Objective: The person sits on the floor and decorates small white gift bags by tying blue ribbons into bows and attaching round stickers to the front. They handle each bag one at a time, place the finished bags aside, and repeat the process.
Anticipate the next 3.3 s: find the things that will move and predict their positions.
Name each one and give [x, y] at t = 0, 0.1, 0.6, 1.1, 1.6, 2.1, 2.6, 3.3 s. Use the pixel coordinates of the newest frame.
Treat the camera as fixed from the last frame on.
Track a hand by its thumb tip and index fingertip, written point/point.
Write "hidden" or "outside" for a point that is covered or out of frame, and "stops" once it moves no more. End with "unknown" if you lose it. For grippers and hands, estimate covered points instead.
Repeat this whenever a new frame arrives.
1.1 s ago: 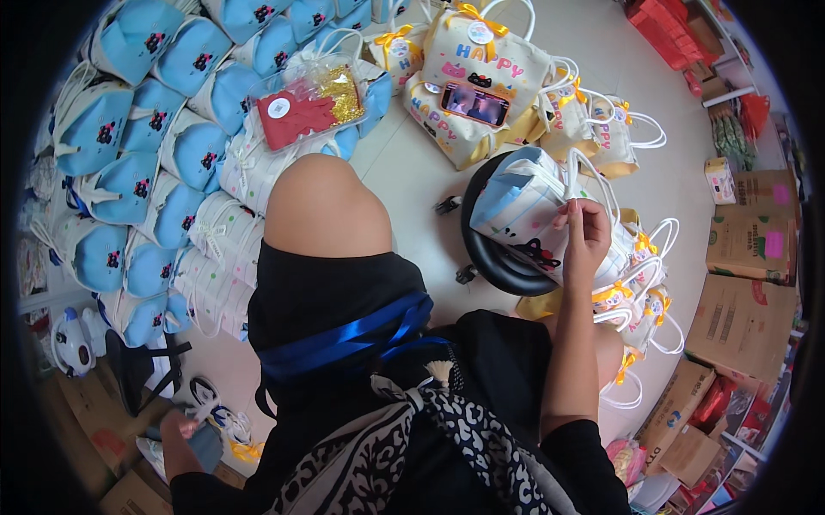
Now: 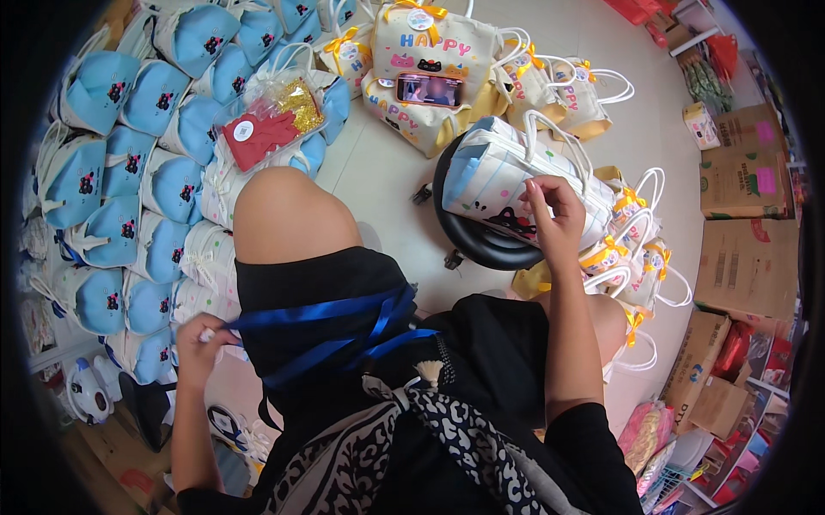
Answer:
white patterned gift bag with blue sides: [522, 185] [524, 186] [543, 170] [544, 180] [533, 177] [540, 177] stops
blue satin ribbon: [294, 315] [221, 283] [552, 195] [530, 188] [531, 181] [529, 169] [519, 161] [513, 164]
left hand: [231, 332]/[224, 331] [224, 296]/[226, 299] [544, 199]/[538, 206] [528, 155]/[528, 144] [527, 156]/[536, 130] [518, 119]/[522, 116] [498, 181]/[496, 171] [491, 196]/[492, 197]
right hand: [527, 185]/[527, 185] [525, 185]/[525, 185] [537, 206]/[543, 166] [570, 183]/[569, 172] [544, 161]/[546, 154] [539, 162]/[540, 158] [554, 181]/[546, 172] [518, 211]/[518, 201]

